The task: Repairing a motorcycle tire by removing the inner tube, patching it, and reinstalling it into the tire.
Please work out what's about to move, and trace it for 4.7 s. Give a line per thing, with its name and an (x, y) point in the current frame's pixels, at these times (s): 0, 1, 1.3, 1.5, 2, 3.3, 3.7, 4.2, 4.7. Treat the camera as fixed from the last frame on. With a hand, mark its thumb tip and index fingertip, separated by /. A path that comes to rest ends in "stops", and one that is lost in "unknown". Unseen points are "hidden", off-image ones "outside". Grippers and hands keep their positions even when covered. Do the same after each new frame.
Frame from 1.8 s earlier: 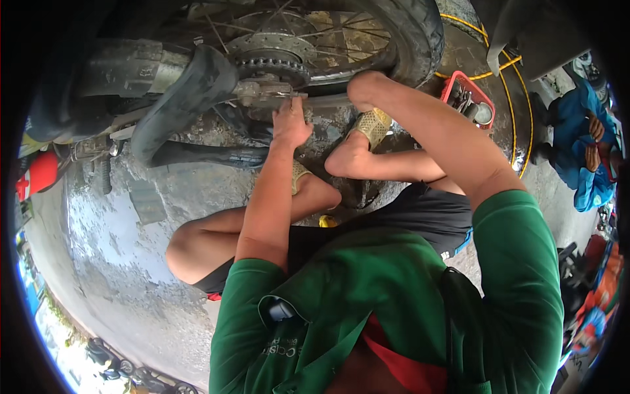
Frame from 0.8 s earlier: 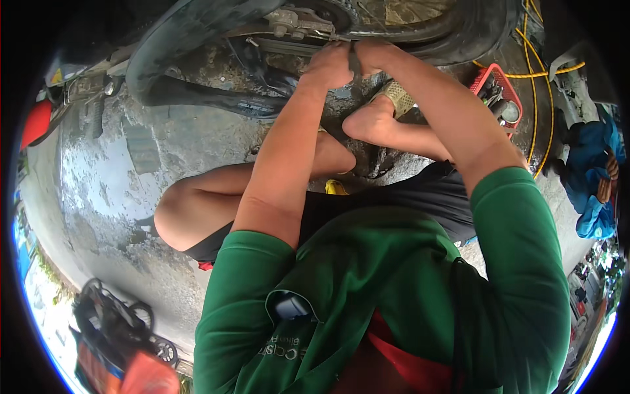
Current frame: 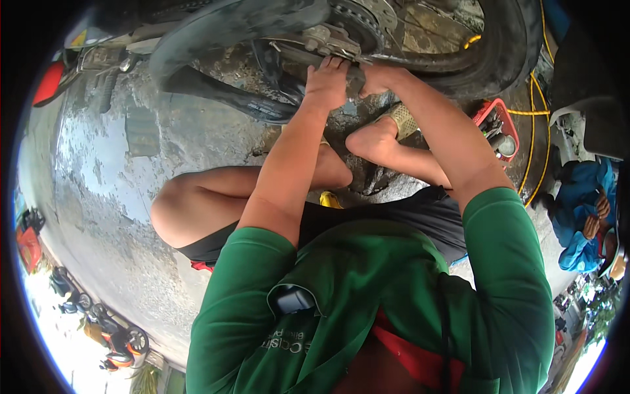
spoked motorcycle wheel with black tire: (386, 20) (392, 16) (395, 18) (399, 13) (397, 12) (394, 13) (401, 10) (396, 15) outside
left hand: (337, 87)/(347, 63) (338, 88)/(346, 66) (339, 86)/(346, 63) (348, 87)/(354, 67) (327, 77)/(332, 63) (339, 89)/(343, 69) (350, 89)/(356, 65) (349, 96)/(355, 69) (379, 92)/(386, 69)
right hand: (368, 96)/(372, 82) (390, 102)/(402, 88) (413, 110)/(422, 94) (384, 97)/(391, 84) (408, 102)/(415, 90) (385, 97)/(391, 85) (402, 96)/(405, 85) (409, 103)/(417, 90) (420, 98)/(422, 76)

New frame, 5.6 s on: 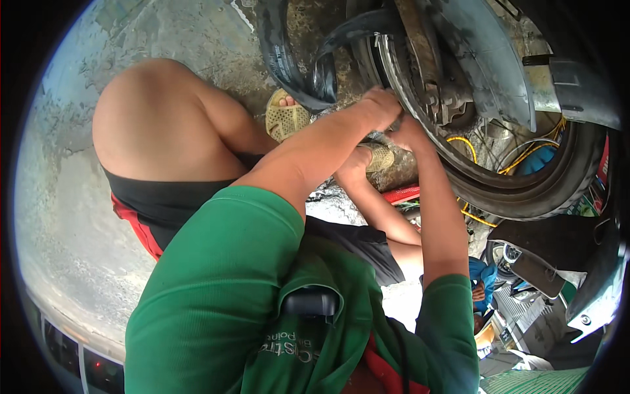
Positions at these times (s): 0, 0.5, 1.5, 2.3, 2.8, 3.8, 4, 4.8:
spoked motorcycle wheel with black tire: (492, 116) (477, 114) (469, 107) (461, 98) (458, 101) (445, 92) (444, 92) (422, 65)
left hand: (376, 122)/(392, 114) (374, 103)/(390, 95) (370, 112)/(387, 100) (362, 86)/(371, 77) (374, 95)/(376, 90) (351, 72)/(358, 65) (354, 74)/(363, 66) (349, 77)/(360, 53)
right hand: (386, 139)/(397, 125) (403, 159)/(417, 146) (373, 124)/(389, 112) (364, 114)/(381, 101) (362, 115)/(375, 98) (367, 111)/(376, 97) (382, 135)/(389, 128) (395, 194)/(399, 190)

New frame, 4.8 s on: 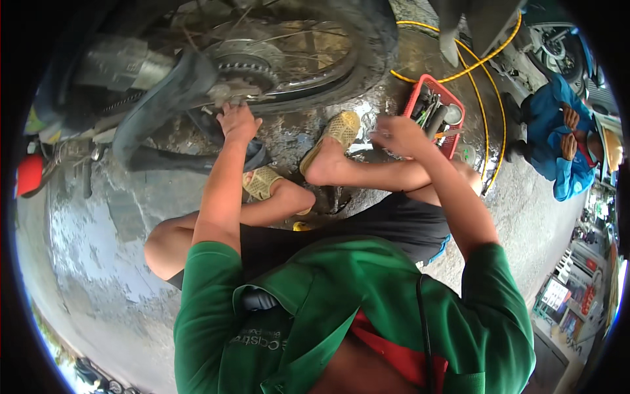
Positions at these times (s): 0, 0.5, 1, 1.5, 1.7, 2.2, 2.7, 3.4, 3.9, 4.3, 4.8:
spoked motorcycle wheel with black tire: (271, 54) (257, 55) (261, 58) (258, 53) (262, 53) (252, 65) (248, 57) (252, 54) (245, 57) (249, 62) (238, 62)
dark cylindrical rod tool: (436, 120) (438, 120) (472, 131) (466, 101) (491, 123) (445, 104) (474, 108) (379, 109) (459, 118) (491, 124) (398, 112)
left hand: (257, 121)/(242, 105) (252, 129)/(243, 110) (330, 127)/(320, 98) (320, 117)/(313, 92) (336, 122)/(326, 94) (326, 85)/(330, 78) (314, 121)/(307, 95) (356, 80)/(343, 59) (292, 122)/(286, 102) (345, 96)/(345, 74) (321, 106)/(311, 90)
right hand: (378, 136)/(382, 129) (426, 125)/(423, 130) (449, 122)/(444, 123) (457, 125)/(453, 135) (483, 121)/(473, 126) (448, 121)/(439, 131) (469, 122)/(461, 130) (384, 113)/(373, 126) (457, 137)/(460, 139) (485, 134)/(464, 123) (401, 118)/(376, 128)

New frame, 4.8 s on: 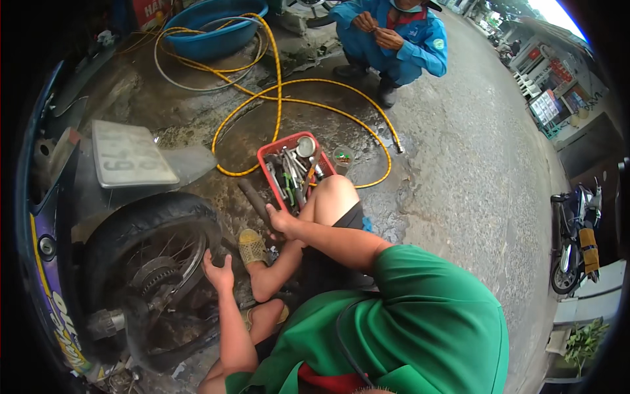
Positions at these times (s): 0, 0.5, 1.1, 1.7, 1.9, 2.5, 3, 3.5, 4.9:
spoked motorcycle wheel with black tire: (159, 270) (164, 252) (166, 248) (163, 252) (154, 262) (159, 259) (153, 272) stops
black rubber inner tube: (138, 335) (138, 335) (138, 335) (138, 335) (138, 335) (138, 335) (138, 335) (142, 350) (232, 197)
dark cylindrical rod tool: (258, 204) (266, 190) (273, 181) (307, 148) (265, 230) (290, 191) stops
left hand: (220, 251)/(208, 247) (230, 257)/(202, 245) (223, 268)/(204, 257) (235, 235)/(211, 232) (200, 223)/(175, 223) (217, 231)/(204, 229) (194, 311)/(211, 289) (154, 349)/(133, 352) (192, 292)/(195, 301)
right hand: (267, 202)/(265, 224) (278, 186)/(276, 205) (283, 176)/(280, 195) (298, 146)/(287, 160) (260, 218)/(259, 234) (294, 158)/(296, 160) (228, 281)/(221, 272) (251, 265)/(256, 267) (236, 263)/(219, 255)

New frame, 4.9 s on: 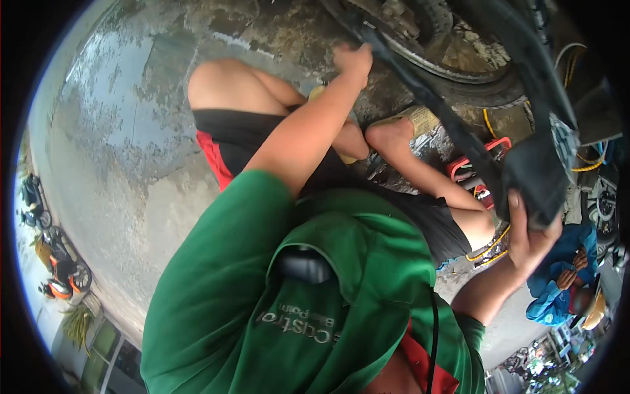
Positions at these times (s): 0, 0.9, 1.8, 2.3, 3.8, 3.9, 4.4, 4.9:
black rubber inner tube: (532, 163) (567, 155) (543, 115) (536, 103) (521, 76) (519, 73) (531, 102) (503, 138)
left hand: (366, 45)/(351, 48) (500, 114)/(486, 81) (494, 134)/(481, 85) (443, 110)/(440, 73) (446, 113)/(429, 77) (439, 111)/(425, 79) (359, 64)/(344, 68) (366, 61)/(358, 65)
right hand: (514, 190)/(525, 172) (569, 175)/(578, 161) (556, 115)/(564, 101) (548, 106)/(555, 93) (535, 61)/(541, 49) (534, 63)/(540, 51) (519, 76)/(540, 61) (479, 161)/(506, 147)

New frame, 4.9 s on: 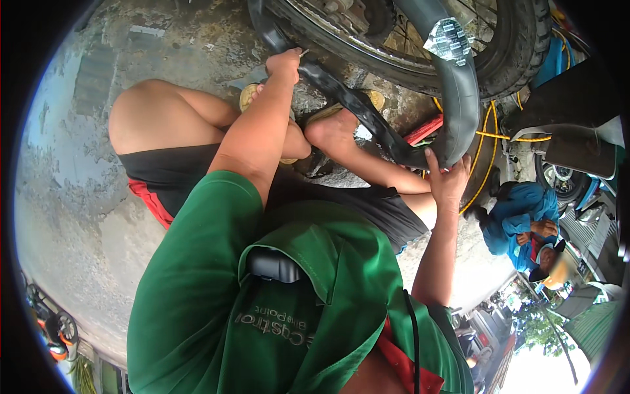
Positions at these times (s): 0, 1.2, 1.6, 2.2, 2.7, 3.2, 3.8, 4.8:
spoked motorcycle wheel with black tire: (399, 22) (399, 22) (399, 22) (399, 22) (393, 1) outside (400, 7) (416, 2)
black rubber inner tube: (455, 123) (512, 79) (507, 62) (500, 70) (492, 69) (487, 67) (465, 55) (433, 58)
left hand: (300, 46)/(291, 51) (346, 48)/(328, 47) (349, 46)/(330, 45) (337, 71)/(330, 51) (319, 83)/(323, 58) (314, 83)/(320, 65) (342, 86)/(346, 53) (320, 66)/(321, 46)
right hand: (430, 151)/(459, 137) (330, 121)/(329, 127) (460, 129)/(470, 127) (364, 75)/(361, 63) (350, 74)/(348, 60) (349, 67)/(352, 58) (352, 93)/(358, 62) (338, 83)/(354, 65)

